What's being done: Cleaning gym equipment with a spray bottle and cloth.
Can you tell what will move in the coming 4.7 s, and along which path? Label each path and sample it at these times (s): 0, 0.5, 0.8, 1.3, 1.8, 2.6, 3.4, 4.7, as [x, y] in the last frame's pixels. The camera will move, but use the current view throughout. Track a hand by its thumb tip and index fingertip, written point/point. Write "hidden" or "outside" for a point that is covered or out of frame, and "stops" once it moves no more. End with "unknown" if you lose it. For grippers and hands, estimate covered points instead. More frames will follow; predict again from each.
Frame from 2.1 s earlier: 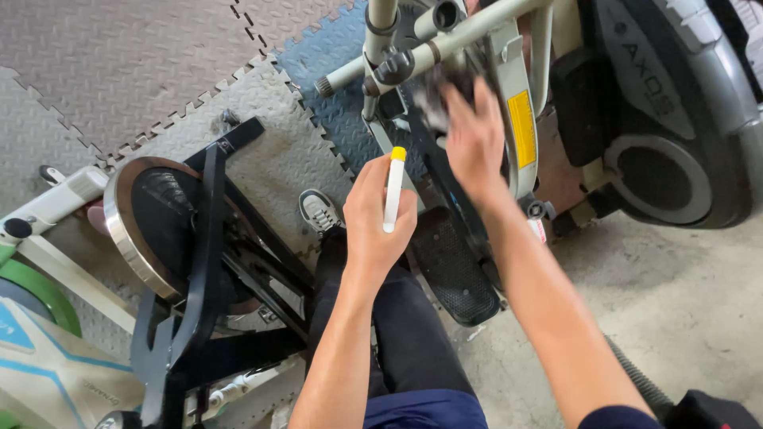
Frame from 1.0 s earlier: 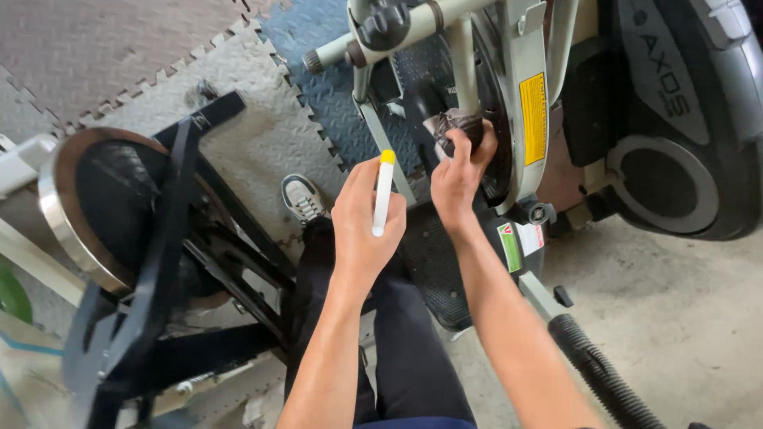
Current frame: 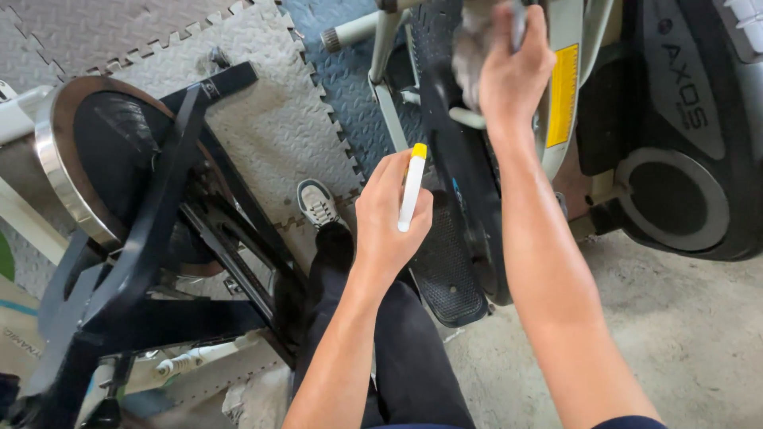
green spray bottle with white head and yellow nozzle: [410, 197] [415, 198] [412, 200] [392, 186] [392, 194] [376, 178] [357, 151] [353, 131]
dirty gray cleaning cloth: [477, 50] [477, 109] [437, 130] [441, 73] [433, 137] [435, 137] [375, 46] [386, 51]
left hand: [415, 190]/[414, 151] [422, 193]/[418, 159] [420, 187]/[419, 163] [396, 181]/[391, 152] [395, 188]/[392, 162] [380, 173]/[378, 147] [362, 145]/[360, 110] [357, 126]/[352, 102]
right hand: [490, 16]/[506, 12] [470, 122]/[505, 109] [440, 153]/[436, 126] [423, 98]/[430, 75] [440, 165]/[435, 144] [428, 164]/[431, 149] [390, 18]/[401, 18] [366, 55]/[378, 48]

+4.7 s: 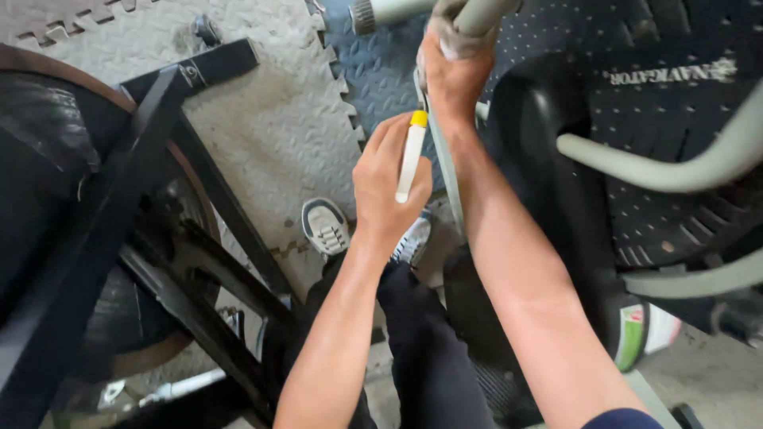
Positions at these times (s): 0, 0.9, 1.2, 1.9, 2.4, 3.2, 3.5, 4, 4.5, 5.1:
green spray bottle with white head and yellow nozzle: [409, 166] [362, 101] [357, 87] [340, 82] [333, 81] [395, 206] [418, 230] [417, 242] [408, 240] [400, 252]
dirty gray cleaning cloth: [459, 33] [379, 85] [371, 62] outside outside [427, 190] [479, 194] [424, 122] [439, 191] [442, 184]
left hand: [416, 158]/[412, 116] [372, 98]/[366, 93] [366, 87]/[366, 78] [344, 79]/[348, 47] [337, 79]/[339, 47] [400, 199]/[399, 192] [420, 229]/[420, 220] [419, 237]/[416, 208] [410, 235]/[410, 201] [403, 248]/[401, 215]
right hand: [427, 36]/[447, 28] [364, 105]/[375, 90] [365, 89]/[371, 72] outside [396, 13]/outside [428, 203]/[419, 193] [485, 200]/[499, 174] [431, 130]/[441, 91] [441, 205]/[460, 162] [444, 197]/[461, 150]

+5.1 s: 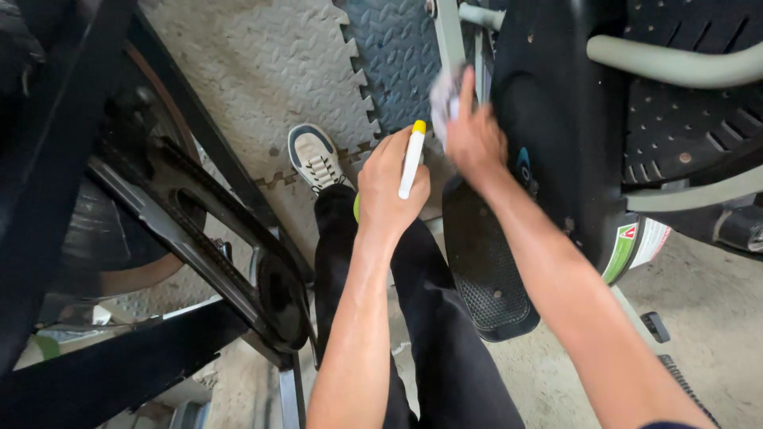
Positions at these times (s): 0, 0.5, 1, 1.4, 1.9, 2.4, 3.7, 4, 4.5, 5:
green spray bottle with white head and yellow nozzle: [410, 167] [432, 172] [483, 188] [494, 209] [466, 200] [484, 231] [544, 262] [494, 259] [477, 265] [448, 261]
dirty gray cleaning cloth: [448, 101] [438, 41] [597, 128] [548, 47] [524, 68] [610, 227] [610, 202] [594, 102] [563, 207] [543, 196]
left hand: [414, 163]/[412, 126] [435, 168]/[437, 130] [484, 189]/[492, 147] [496, 206]/[502, 170] [469, 198]/[476, 160] [487, 229]/[498, 195] [549, 263]/[561, 226] [495, 258]/[502, 221] [480, 263]/[486, 230] [453, 260]/[455, 226]
right hand: [450, 116]/[472, 60] [442, 55]/[471, 1] [575, 182]/[554, 138] [516, 89]/[524, 44] [519, 119]/[522, 89] [598, 269]/[596, 235] [602, 238]/[610, 218] [553, 125]/[557, 97] [554, 248]/[557, 219] [548, 232]/[546, 194]

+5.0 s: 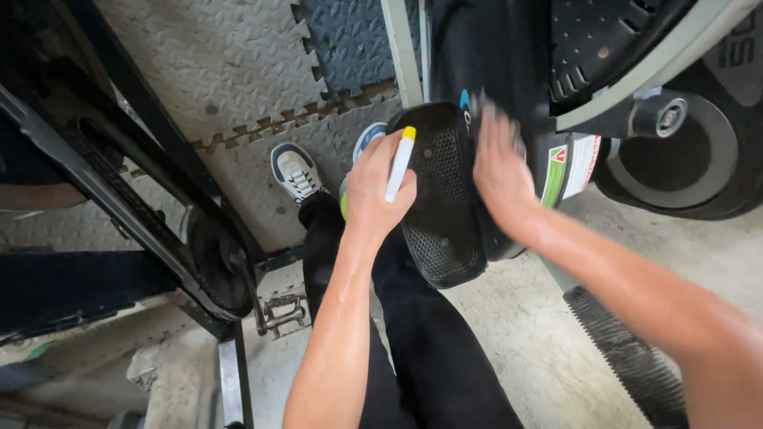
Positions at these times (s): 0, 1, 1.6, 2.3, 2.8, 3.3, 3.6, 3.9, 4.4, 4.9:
green spray bottle with white head and yellow nozzle: [397, 172] [413, 170] [425, 147] [424, 165] [416, 154] [402, 150] [398, 157] [396, 153] [390, 156] [394, 180]
dirty gray cleaning cloth: [491, 122] [422, 216] [416, 214] [417, 228] [482, 80] [454, 61] [459, 29] [482, 83] [472, 19] [486, 123]
black elliptical foot pedal: [438, 195] [436, 187] [441, 191] [438, 197] [413, 191] stops
left hand: [402, 170]/[403, 132] [417, 170]/[418, 139] [425, 152]/[429, 118] [425, 168]/[429, 137] [416, 156]/[420, 128] [401, 153]/[405, 122] [396, 156]/[399, 125] [397, 153]/[401, 118] [389, 154]/[392, 119] [395, 179]/[401, 144]
right hand: [497, 159]/[494, 118] [423, 186]/[423, 197] [424, 190]/[426, 203] [423, 196]/[424, 212] [465, 115]/[467, 85] [440, 89]/[443, 63] [457, 55]/[456, 27] [478, 120]/[479, 85] [457, 42]/[463, 24] [493, 146]/[488, 133]

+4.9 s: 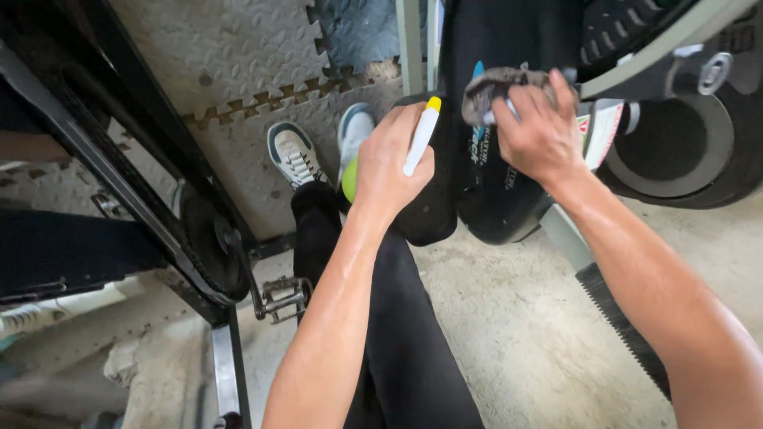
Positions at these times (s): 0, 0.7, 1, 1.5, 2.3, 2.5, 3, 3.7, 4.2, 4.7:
green spray bottle with white head and yellow nozzle: [418, 144] [464, 147] [452, 153] [436, 153] [421, 141] [411, 132] [415, 137] [446, 190] [466, 229] [467, 243]
dirty gray cleaning cloth: [507, 93] [553, 90] [563, 97] [516, 63] [478, 4] [487, 110] [465, 46] [492, 86] [487, 134] [483, 211]
left hand: [420, 144]/[428, 105] [469, 144]/[479, 126] [456, 155]/[465, 137] [445, 154]/[447, 130] [429, 136]/[432, 112] [420, 132]/[424, 108] [422, 136]/[426, 110] [457, 189]/[459, 166] [476, 230]/[479, 205] [476, 245]/[478, 218]
right hand: [513, 118]/[507, 104] [554, 118]/[571, 94] [562, 119]/[582, 99] [501, 95]/[498, 52] [481, 36]/[487, 3] [481, 131]/[486, 95] [451, 64]/[453, 39] [503, 133]/[501, 86] [496, 164]/[496, 133] [477, 232]/[481, 211]

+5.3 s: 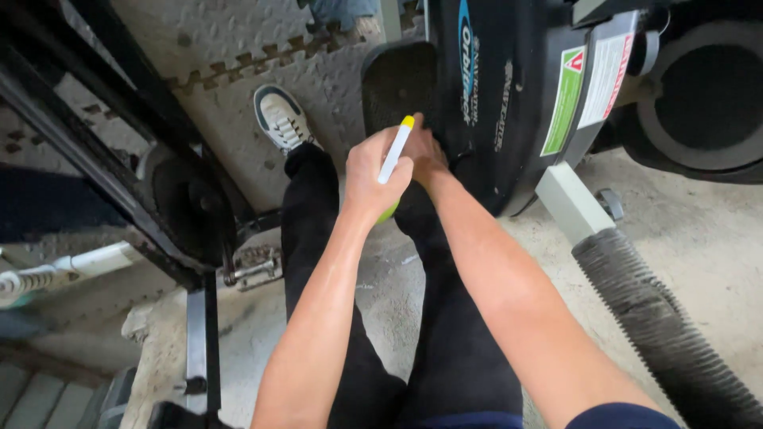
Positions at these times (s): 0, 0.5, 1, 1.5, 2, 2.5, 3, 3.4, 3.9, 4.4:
green spray bottle with white head and yellow nozzle: [392, 157] [376, 129] [377, 132] [392, 134] [386, 131] [389, 131] [381, 144] [385, 182] [456, 295] outside
dirty gray cleaning cloth: hidden hidden [399, 96] [429, 74] [454, 56] [452, 85] [450, 114] [470, 59] [477, 230] outside
black elliptical foot pedal: [401, 117] [398, 108] [392, 73] [388, 60] stops
left hand: [400, 159]/[407, 131] [384, 126]/[388, 100] [385, 129]/[387, 111] [397, 136]/[397, 113] [387, 133]/[390, 110] [392, 133]/[398, 114] [385, 145]/[388, 121] [394, 183]/[392, 154] [474, 295]/[475, 248] outside
right hand: [387, 147]/[415, 125] [376, 140]/[408, 119] [405, 100]/[411, 92] unknown

